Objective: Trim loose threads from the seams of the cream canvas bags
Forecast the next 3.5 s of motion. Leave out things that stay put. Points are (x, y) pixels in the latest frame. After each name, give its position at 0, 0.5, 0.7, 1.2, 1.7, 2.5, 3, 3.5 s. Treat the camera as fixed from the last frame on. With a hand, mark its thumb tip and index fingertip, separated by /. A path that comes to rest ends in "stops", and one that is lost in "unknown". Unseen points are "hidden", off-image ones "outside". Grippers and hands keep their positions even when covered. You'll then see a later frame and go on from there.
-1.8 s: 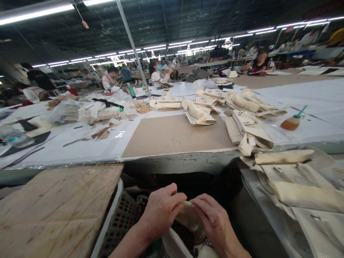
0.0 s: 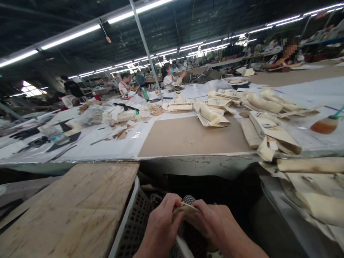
cream canvas bag: (188, 228) (188, 229) (188, 227) (188, 224) (187, 228) (185, 233) (187, 236) (186, 241)
left hand: (179, 211)/(182, 210) (180, 207)/(186, 208) (180, 205)/(187, 207) (178, 200)/(183, 205) (182, 206)/(177, 196) (178, 204)/(182, 211) (175, 212)/(179, 219) (171, 218)/(176, 219)
right hand: (199, 212)/(194, 213) (200, 217)/(187, 201) (202, 218)/(186, 200) (200, 213)/(185, 199) (192, 211)/(187, 214) (186, 207)/(189, 218) (186, 208)/(190, 217) (186, 210)/(187, 219)

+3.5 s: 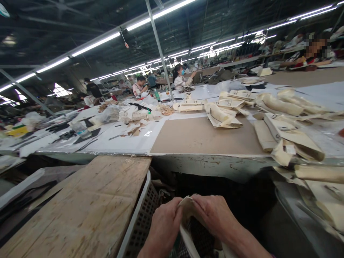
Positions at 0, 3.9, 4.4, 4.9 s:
cream canvas bag: (222, 117) (216, 111) (202, 115) (189, 160)
right hand: (195, 202)/(196, 211) (219, 115)/(222, 114) (210, 122)/(211, 130) unknown

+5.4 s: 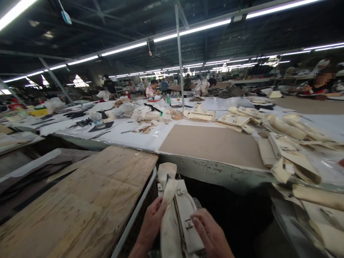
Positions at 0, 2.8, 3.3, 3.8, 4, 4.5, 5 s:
cream canvas bag: (177, 214) (210, 217) (211, 219) (213, 223) (220, 228) (217, 223) (224, 232)
right hand: (192, 223)/(189, 223) (232, 211)/(231, 214) (234, 214)/(236, 222) (232, 217)/(232, 223) (233, 216)/(232, 220) (232, 220)/(232, 223) (237, 227)/(235, 228)

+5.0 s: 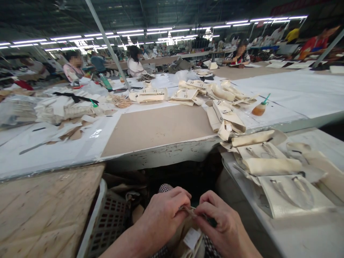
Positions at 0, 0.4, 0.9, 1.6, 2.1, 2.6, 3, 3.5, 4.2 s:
cream canvas bag: (185, 235) (186, 238) (185, 238) (182, 234) (182, 233) (175, 233) (152, 247) (156, 255) outside
small green thread snips: (207, 218) (206, 216) (204, 214) (203, 212) hidden hidden hidden (195, 210) (197, 226)
left hand: (183, 211)/(190, 217) (185, 212)/(192, 223) (183, 215)/(195, 225) (178, 212)/(186, 215) (183, 211)/(186, 211) (183, 211)/(182, 213) (178, 217)/(178, 208) (146, 253)/(147, 244) outside
right hand: (198, 215)/(196, 219) (198, 220)/(196, 225) (200, 214)/(197, 217) (196, 211)/(196, 219) (192, 207)/(198, 219) (193, 208)/(198, 219) (186, 208)/(191, 211) (186, 210)/(179, 207) (185, 225)/(176, 222)

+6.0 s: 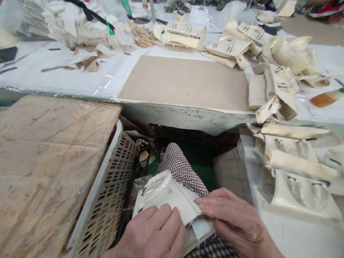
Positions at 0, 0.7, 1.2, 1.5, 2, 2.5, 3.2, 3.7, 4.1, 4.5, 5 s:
cream canvas bag: (171, 206) (175, 205) (172, 185) (167, 186) (153, 193) (185, 200) (174, 184) (177, 190) (166, 179) (156, 176) (150, 196)
right hand: (213, 216)/(200, 210) (199, 189)/(189, 182) (188, 168)/(180, 167) (188, 164)/(180, 167) (205, 147)/(191, 140) (193, 205)/(196, 212) (164, 196)/(166, 204) (172, 206)/(176, 212) unknown

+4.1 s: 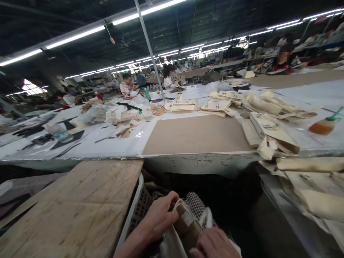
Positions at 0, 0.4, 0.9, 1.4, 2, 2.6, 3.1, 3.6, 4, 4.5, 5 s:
cream canvas bag: (191, 233) (181, 233) (180, 238) (198, 244) (200, 245) (206, 247) (211, 245) (212, 246) (213, 251) (207, 245) (203, 244)
left hand: (175, 211)/(179, 209) (172, 211)/(175, 205) (150, 202)/(152, 195) (175, 224)/(180, 215) (189, 224)/(191, 225) (194, 217)/(195, 227) (193, 219)/(194, 223) (195, 218)/(195, 226) (197, 222)/(198, 228) (193, 220)/(193, 212) (185, 216)/(188, 224)

